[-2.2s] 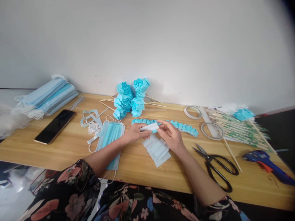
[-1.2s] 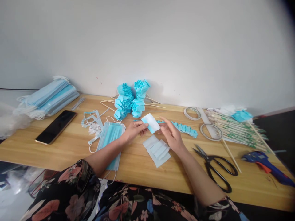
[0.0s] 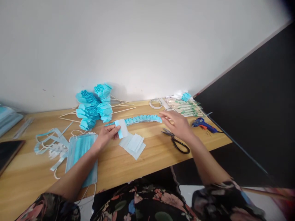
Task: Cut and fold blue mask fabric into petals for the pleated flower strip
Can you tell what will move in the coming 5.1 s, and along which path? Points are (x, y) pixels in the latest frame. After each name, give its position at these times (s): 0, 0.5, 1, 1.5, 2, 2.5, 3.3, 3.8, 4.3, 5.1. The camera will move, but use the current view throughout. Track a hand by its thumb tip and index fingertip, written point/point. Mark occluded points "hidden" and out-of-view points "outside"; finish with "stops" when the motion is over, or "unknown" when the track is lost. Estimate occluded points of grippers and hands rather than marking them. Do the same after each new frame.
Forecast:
folded blue and white mask fabric piece: (121, 128) (123, 130) (125, 136) (119, 141) stops
thin white tape roll: (170, 112) (170, 112) (171, 114) (155, 111) (126, 126) (123, 121) (132, 124) (126, 124) (120, 120) (121, 119)
black-handled scissors: (176, 141) (176, 141) (176, 141) (176, 141) (176, 141) (176, 141) (176, 141) (176, 141) (187, 137) (133, 137)
left hand: (120, 126)/(117, 137) (124, 128)/(118, 138) (125, 137)/(116, 146) (117, 124)/(118, 119) (117, 127)/(120, 135) (110, 122)/(114, 135) (123, 131)/(123, 138) (119, 127)/(120, 135) (110, 121)/(112, 132) (111, 126)/(115, 133)
right hand: (163, 120)/(158, 115) (185, 143)/(183, 134) (173, 121)/(171, 119) (160, 115)/(159, 117) (134, 121)/(130, 122) (140, 109)/(130, 119) (146, 110)/(129, 119) (185, 128)/(183, 124) (181, 136)/(181, 125) (142, 130)/(125, 137)

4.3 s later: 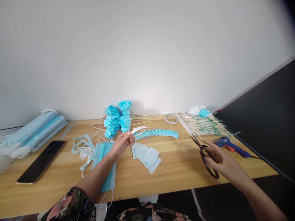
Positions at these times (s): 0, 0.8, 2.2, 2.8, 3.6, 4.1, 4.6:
black-handled scissors: (206, 156) (149, 144) (149, 142) (148, 144) (147, 146) (149, 145) (150, 146)
left hand: (130, 132)/(130, 142) (131, 135)/(133, 142) (138, 138)/(138, 140) (137, 137)/(136, 139) (134, 133)/(134, 139) (135, 135)/(134, 140) (136, 136)/(134, 141)
right hand: (201, 155)/(199, 142) (159, 141)/(142, 146) (151, 141)/(142, 145) (149, 146)/(141, 147) (151, 142)/(143, 148) (154, 138)/(146, 146) (153, 140)/(144, 148)

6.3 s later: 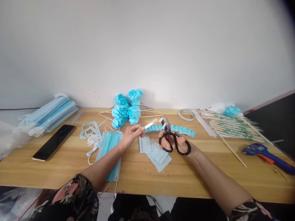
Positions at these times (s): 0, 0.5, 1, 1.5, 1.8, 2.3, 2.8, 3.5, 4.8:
black-handled scissors: hidden (171, 145) (171, 140) (170, 139) (171, 140) (169, 143) (165, 147) stops
left hand: (145, 127)/(143, 136) (145, 127)/(142, 136) (145, 127)/(147, 128) (144, 126)/(144, 133) (144, 126)/(143, 134) (143, 127)/(144, 135) (147, 134)/(152, 130) (149, 136)/(150, 129) (149, 132)/(150, 131)

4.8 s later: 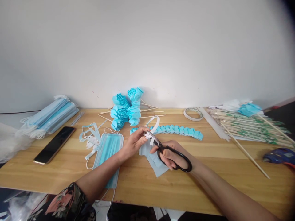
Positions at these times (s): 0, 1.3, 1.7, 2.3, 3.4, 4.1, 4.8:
thin white tape roll: (153, 125) (154, 128) (148, 122) (151, 125) (153, 127) (157, 130) (157, 128)
left hand: (149, 137)/(150, 134) (147, 131)/(145, 139) (142, 126)/(143, 136) (145, 131)/(145, 140) (147, 134)/(145, 141) (150, 138)/(152, 144) (153, 140)/(154, 143)
right hand: (163, 151)/(152, 155) (176, 154)/(153, 159) unknown

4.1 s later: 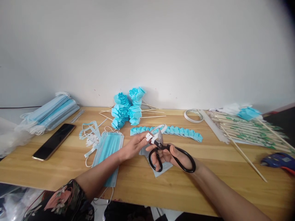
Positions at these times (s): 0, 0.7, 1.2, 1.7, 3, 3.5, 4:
thin white tape roll: (158, 130) (157, 128) (157, 128) (157, 127) (156, 131) (159, 136) (184, 119)
black-handled scissors: (167, 153) (168, 150) (169, 151) (170, 151) (204, 170) (204, 167) (204, 167)
left hand: (151, 138)/(153, 144) (154, 140)/(154, 143) (153, 139)/(154, 144) (153, 138)/(154, 143) (152, 138)/(151, 142) (155, 148)/(156, 147) (151, 141)/(156, 128)
right hand: (172, 146)/(149, 152) (170, 142)/(156, 157) (170, 141)/(152, 153) (167, 143)/(152, 154) (197, 159)/(199, 171) (194, 142)/(192, 146) (192, 121)/(189, 117)

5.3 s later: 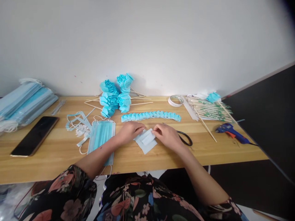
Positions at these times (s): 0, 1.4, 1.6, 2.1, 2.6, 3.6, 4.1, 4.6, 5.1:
pale blue mask fabric piece: (147, 137) (143, 124) (144, 125) (140, 120) (141, 122) (141, 124) (141, 123) (142, 123) (143, 119)
black-handled scissors: (183, 138) (178, 134) (183, 135) stops
left hand: (144, 128)/(146, 130) (144, 123)/(140, 124) (144, 123)/(141, 125) (139, 116)/(136, 118) (141, 117)/(138, 119) (144, 124)/(143, 119) (143, 126)/(144, 117) (143, 126)/(143, 112) (143, 121)/(141, 109)
right hand: (153, 131)/(155, 133) (177, 133)/(172, 126) (155, 126)/(151, 119) (145, 121)/(141, 114) (150, 122)/(145, 120) (146, 123)/(147, 122) (146, 123)/(144, 119) (145, 125)/(148, 127) (146, 124)/(148, 127)

